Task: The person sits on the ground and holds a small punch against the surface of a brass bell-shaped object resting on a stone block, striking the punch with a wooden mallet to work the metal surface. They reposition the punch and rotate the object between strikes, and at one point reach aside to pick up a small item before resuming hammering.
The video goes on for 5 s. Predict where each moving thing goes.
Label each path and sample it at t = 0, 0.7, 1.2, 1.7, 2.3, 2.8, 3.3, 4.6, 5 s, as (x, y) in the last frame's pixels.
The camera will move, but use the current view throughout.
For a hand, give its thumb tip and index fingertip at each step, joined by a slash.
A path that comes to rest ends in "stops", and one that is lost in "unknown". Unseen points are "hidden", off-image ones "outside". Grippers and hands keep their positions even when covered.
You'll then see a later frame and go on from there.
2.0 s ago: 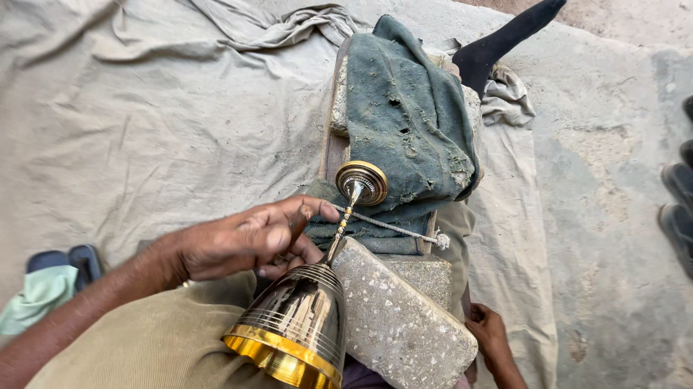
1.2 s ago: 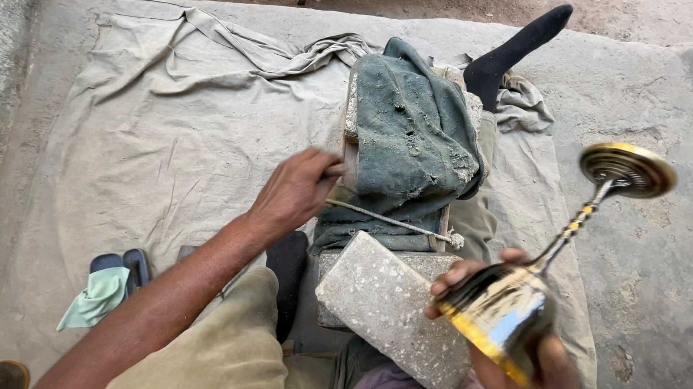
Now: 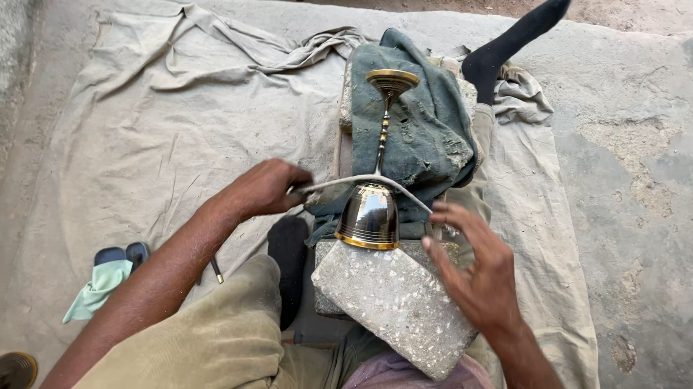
brown punch with steel tip: (297, 189) (296, 201) (285, 178) (133, 146) (290, 188) (321, 70) (345, 51) (302, 142) (358, 180)
torn teal cloth bundle: (412, 119) (412, 119) (412, 119) (412, 119) (412, 119) (406, 105) (394, 104) (402, 123) (402, 123)
left hand: (305, 194)/(317, 191) (317, 207)/(324, 196) (298, 178)/(306, 173) (159, 168)/(160, 145) (301, 192)/(306, 173) (331, 39)/(341, 32) (357, 14)/(369, 19) (310, 133)/(310, 118) (353, 199)/(355, 172)
right hand: (428, 240)/(434, 220) (394, 295)/(400, 271) (393, 295)/(400, 271) (389, 291)/(399, 267) (497, 246)/(488, 233) (462, 81)/(473, 63) (465, 92)/(480, 79) (421, 77)/(418, 59) (466, 292)/(477, 283)

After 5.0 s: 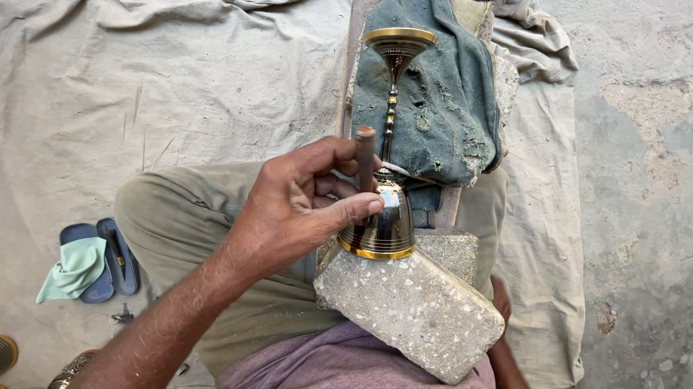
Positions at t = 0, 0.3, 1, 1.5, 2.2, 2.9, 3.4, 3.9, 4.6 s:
brown punch with steel tip: (365, 160) (333, 135) (181, 224) (145, 247) stops
dark punch with brass band: hidden hidden (181, 251) (180, 247) (297, 193) (428, 158) hidden hidden hidden
dark wooden stick mallet: hidden hidden (511, 203) (520, 213) (520, 224) (605, 247) (514, 219) (512, 212) (517, 214)
left hand: (370, 206)/(372, 168) (348, 190)/(339, 159) (170, 237)/(158, 223) (187, 244)/(183, 241) (323, 235)/(322, 186) (423, 196)/(433, 152) (160, 279)/(155, 256) (189, 299)/(167, 286) (203, 357)/(186, 340)
right hand: (468, 271)/(479, 260) (458, 263)/(464, 259) (497, 235)/(480, 242) (504, 238)/(489, 242) (500, 247)/(488, 251) (550, 259)/(564, 248) (481, 253)/(484, 253) stops

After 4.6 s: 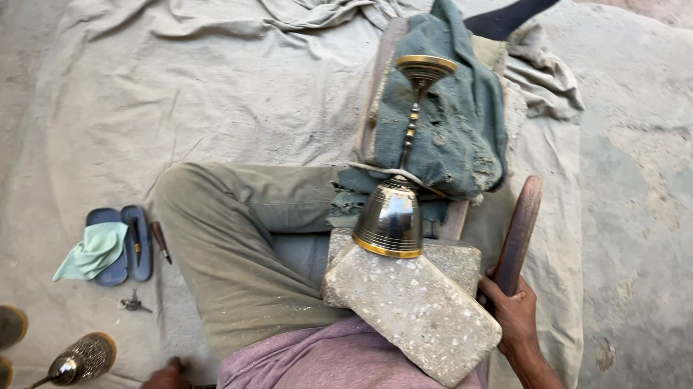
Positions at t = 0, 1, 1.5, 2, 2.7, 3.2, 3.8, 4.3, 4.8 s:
dark punch with brass band: hidden (438, 185) (459, 212) (394, 174) (463, 217) (394, 173) (393, 166) (459, 203) (469, 235)
dark wooden stick mallet: (516, 240) (616, 287) (639, 278) (518, 130) (644, 276) (645, 201) (611, 69) outside (690, 310)
left hand: (200, 354)/(185, 335) (419, 225)/(443, 173) (423, 231)/(476, 197) (404, 207)/(393, 169) (422, 219)/(461, 206) (401, 205)/(396, 166) (405, 203)/(395, 156) (431, 221)/(452, 196) (441, 238)/(473, 231)
right hand: (480, 278)/(486, 273) (548, 285)/(574, 268) (564, 295)/(592, 261) (585, 157)/(568, 122) (572, 268)/(604, 252) (578, 269)/(604, 230) (554, 177)/(582, 138) (604, 226)/(636, 221) (563, 317)/(585, 308)

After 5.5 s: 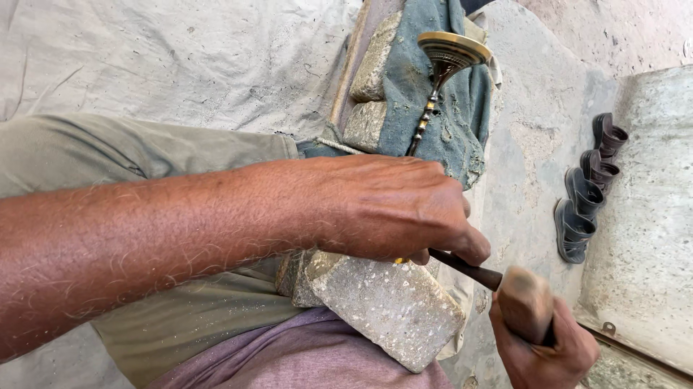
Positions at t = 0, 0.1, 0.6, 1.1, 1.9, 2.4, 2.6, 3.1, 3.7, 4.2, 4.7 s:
dark punch with brass band: (466, 268) (463, 275) (473, 217) (472, 246) (430, 185) (380, 168) (393, 177) (351, 177) (477, 212) (481, 226) (473, 226)
dark wooden stick mallet: (526, 306) (592, 351) (591, 319) (592, 336) (608, 262) (555, 78) (484, 130) (429, 78) (573, 220) (572, 293) (542, 248)
left hand: (437, 260)/(449, 257) (434, 266)/(454, 269) (433, 248)/(477, 213) (429, 256)/(484, 244) (413, 221)/(439, 176) (392, 209)/(382, 160) (395, 214)/(388, 165) (383, 206)/(362, 183) (438, 237)/(475, 203) (436, 243)/(498, 217) (437, 243)/(476, 222)
right hand: (503, 303)/(516, 309) (504, 301)/(513, 309) (521, 314)/(557, 293) (507, 307)/(522, 312) (555, 241)/(580, 231) (516, 153)/(535, 113) (528, 171)/(530, 103) (478, 129)/(483, 88) (491, 274)/(515, 250) (503, 282)/(521, 276) (504, 268)/(521, 257)

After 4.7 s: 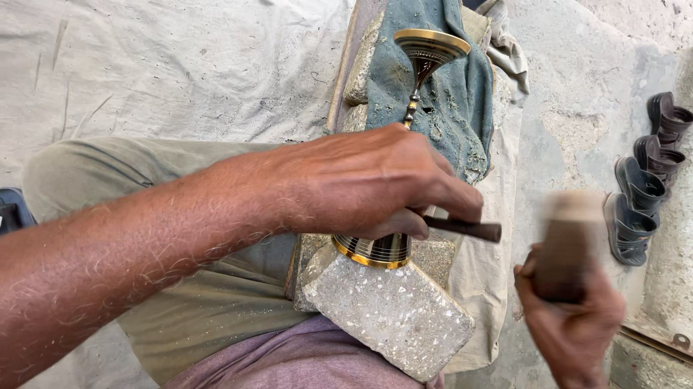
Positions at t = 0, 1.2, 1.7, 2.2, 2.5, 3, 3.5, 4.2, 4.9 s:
dark punch with brass band: (462, 227) (353, 160) (365, 165) (386, 167) (424, 164) (471, 220) (467, 256) (347, 152) (391, 154)
dark wooden stick mallet: (566, 249) (653, 59) (468, 95) (448, 109) (582, 96) (618, 277) (610, 320) (642, 146) (556, 51)
left hand: (424, 246)/(465, 223) (385, 188)/(360, 173) (394, 192)/(367, 175) (401, 199)/(384, 162) (421, 208)/(425, 156) (439, 237)/(469, 211) (421, 268)/(468, 251) (376, 185)/(357, 168) (395, 197)/(391, 152)
right hand: (524, 271)/(542, 259) (572, 129)/(583, 76) (573, 114)/(540, 66) (542, 122)/(521, 83) (569, 187)/(565, 149) (536, 277)/(554, 276) (531, 291)/(555, 291) (536, 192)/(573, 139) (548, 124)/(552, 80)

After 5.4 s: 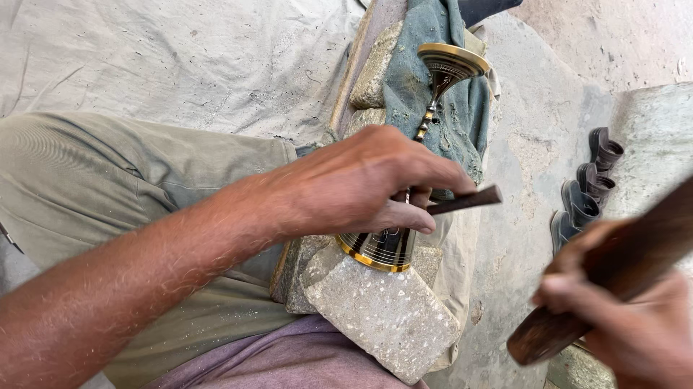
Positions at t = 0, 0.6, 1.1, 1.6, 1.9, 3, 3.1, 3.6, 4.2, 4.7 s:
dark punch with brass band: (463, 202) (460, 231) (448, 231) (420, 172) (389, 159) (372, 173) (377, 181) (370, 185) (435, 181) (449, 195)
dark wooden stick mallet: (612, 270) (547, 285) (629, 303) (565, 149) (526, 91) (648, 69) (608, 77) (519, 76) (562, 128) (635, 182)
left hand: (435, 234)/(476, 194) (426, 254)/(476, 226) (411, 250)/(457, 228) (407, 210)/(420, 162) (395, 196)/(392, 152) (396, 210)/(379, 187) (402, 210)/(380, 194) (403, 210)/(375, 201) (424, 223)/(430, 178) (435, 232)/(448, 190)
right hand: (550, 283)/(580, 259) (526, 319)/(551, 309) (530, 290)/(556, 289) (575, 217)/(612, 159) (562, 162)/(574, 98) (561, 135)/(585, 133) (571, 156)/(598, 110) (566, 184)/(584, 138) (554, 220)/(561, 204) (560, 238)/(587, 205)

